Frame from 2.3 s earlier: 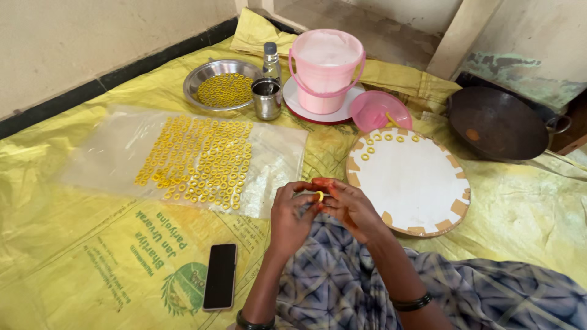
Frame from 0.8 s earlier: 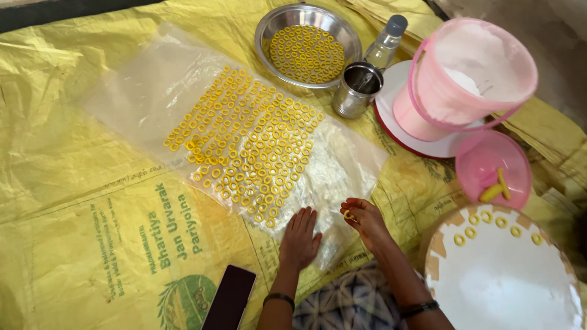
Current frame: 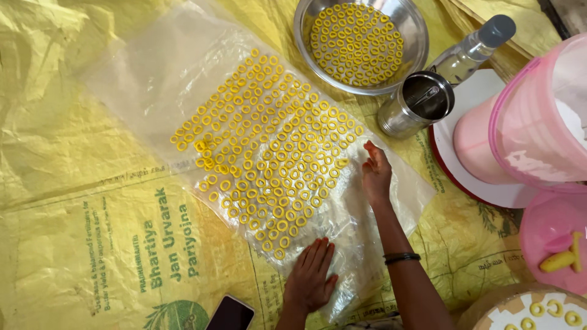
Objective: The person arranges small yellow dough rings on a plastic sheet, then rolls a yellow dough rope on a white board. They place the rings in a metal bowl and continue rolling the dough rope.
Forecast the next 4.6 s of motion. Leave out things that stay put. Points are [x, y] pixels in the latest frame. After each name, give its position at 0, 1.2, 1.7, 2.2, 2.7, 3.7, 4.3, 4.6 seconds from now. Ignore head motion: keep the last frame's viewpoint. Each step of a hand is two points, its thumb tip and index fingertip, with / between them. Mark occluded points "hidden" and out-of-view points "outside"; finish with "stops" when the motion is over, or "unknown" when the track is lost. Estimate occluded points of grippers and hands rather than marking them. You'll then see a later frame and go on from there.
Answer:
right hand: [365, 164]/[367, 145] [360, 159]/[364, 151] [341, 175]/[336, 170] [344, 179]/[338, 171] [341, 179]/[338, 173] [347, 167]/[342, 157] [353, 172]/[352, 167] [353, 169]/[354, 162]

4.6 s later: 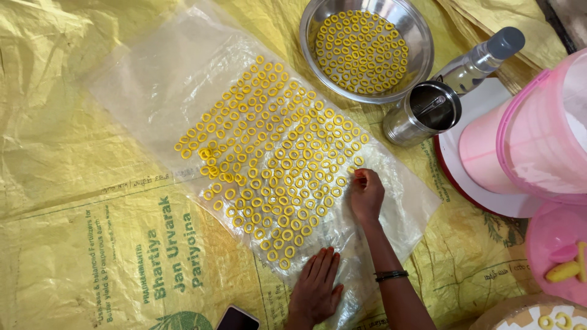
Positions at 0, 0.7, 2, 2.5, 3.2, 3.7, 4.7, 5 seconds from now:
yellow dough ring: [580, 329] [580, 329] [580, 329] [580, 329] [580, 329] outside outside outside
right hand: [356, 179]/[357, 172] [347, 172]/[350, 166] [357, 159]/[357, 157] [357, 162]/[357, 158] [360, 163]/[362, 158] [450, 218]/[448, 207] outside/[566, 317] outside/[577, 321]

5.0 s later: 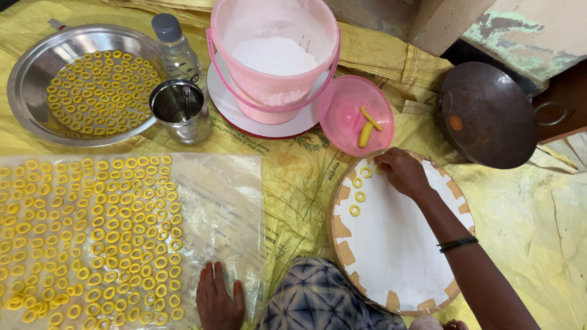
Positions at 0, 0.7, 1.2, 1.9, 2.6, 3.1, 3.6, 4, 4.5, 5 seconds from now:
yellow dough ring: [379, 168] [323, 171] [186, 176] [178, 178] [179, 177] [179, 177] hidden hidden hidden hidden
yellow dough ring: [354, 210] [354, 210] [354, 210] [354, 210] [354, 210] [354, 210] [354, 210] [354, 211] [355, 212] [291, 198]
right hand: [382, 166]/[376, 160] [329, 169]/[324, 163] [190, 175]/[188, 171] [182, 184]/[192, 182] [183, 183]/[191, 182] [198, 185]/[200, 182] [219, 203]/[219, 199] [333, 189]/[331, 185] [356, 212]/[353, 207] [299, 192]/[295, 188]

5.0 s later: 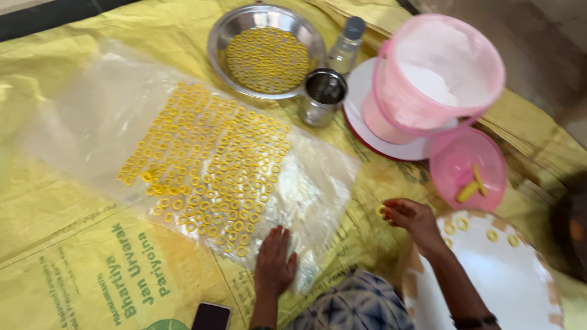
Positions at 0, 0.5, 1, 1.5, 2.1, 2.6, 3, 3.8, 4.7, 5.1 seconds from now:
yellow dough ring: [382, 211] [302, 142] [296, 139] [293, 139] hidden hidden hidden hidden hidden hidden
yellow dough ring: [449, 242] [449, 242] [449, 242] [449, 242] [449, 242] [445, 248] [386, 205] [300, 136] [302, 133] hidden
right hand: [390, 211]/[385, 205] [304, 144]/[305, 141] [300, 139]/[300, 134] [345, 168]/[343, 165] [464, 252]/[466, 247] [448, 250]/[451, 247] [397, 208]/[393, 203] [306, 136]/[306, 135] [348, 184]/[348, 180] [499, 239]/[502, 232]

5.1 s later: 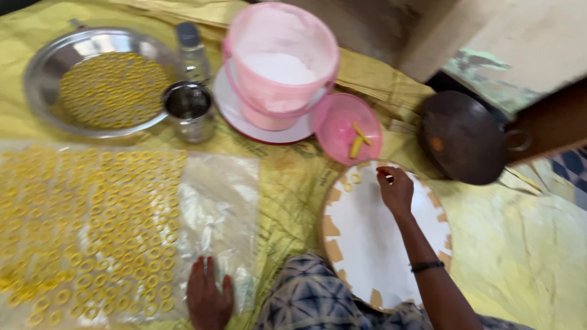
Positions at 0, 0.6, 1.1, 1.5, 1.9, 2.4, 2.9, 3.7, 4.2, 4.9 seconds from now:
yellow dough ring: [375, 179] [380, 180] [290, 203] [181, 294] [177, 305] stops
yellow dough ring: [386, 174] [386, 174] [386, 174] [386, 174] [386, 174] [386, 174] [387, 174] [286, 180] [178, 292] [174, 293]
left hand: [226, 277]/[208, 258] [226, 280]/[209, 262] [239, 279]/[211, 264] [244, 286]/[225, 272] [245, 289]/[221, 270] [242, 286]/[222, 270] [237, 284]/[219, 267] [240, 287]/[220, 271] [244, 287]/[225, 272] [246, 295]/[232, 278]
right hand: [379, 174]/[379, 168] [381, 181]/[384, 178] [294, 199]/[290, 193] [188, 289]/[183, 283] [183, 298]/[182, 293] [265, 218]/[264, 213] [392, 172]/[393, 170] [293, 179]/[290, 174] [181, 288]/[178, 282] [184, 286]/[176, 278]

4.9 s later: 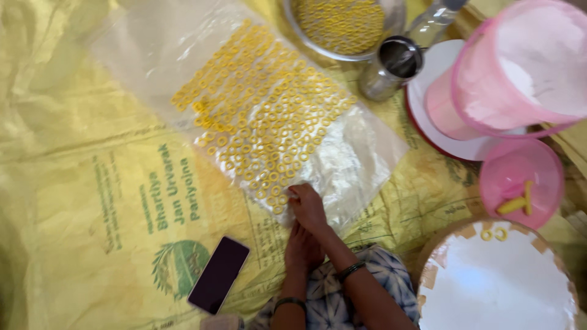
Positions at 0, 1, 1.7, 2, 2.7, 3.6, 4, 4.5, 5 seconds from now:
yellow dough ring: [486, 235] [487, 239] [321, 189] [290, 188] hidden [301, 193] stops
open-ended yellow dough ring: [501, 235] [501, 235] [501, 235] [501, 235] [501, 235] [508, 243] [517, 303] outside outside
left hand: [321, 245]/[320, 223] [326, 234]/[324, 212] [325, 234]/[322, 210] [326, 235]/[321, 214] [322, 237]/[321, 214] [326, 231]/[325, 209] [329, 223]/[320, 204] outside outside
right hand: [291, 199]/[290, 188] [488, 240]/[491, 234] [324, 189]/[323, 184] [291, 188]/[293, 183] [346, 187]/[347, 179] [505, 242]/[509, 240] [525, 312]/[520, 298] outside outside

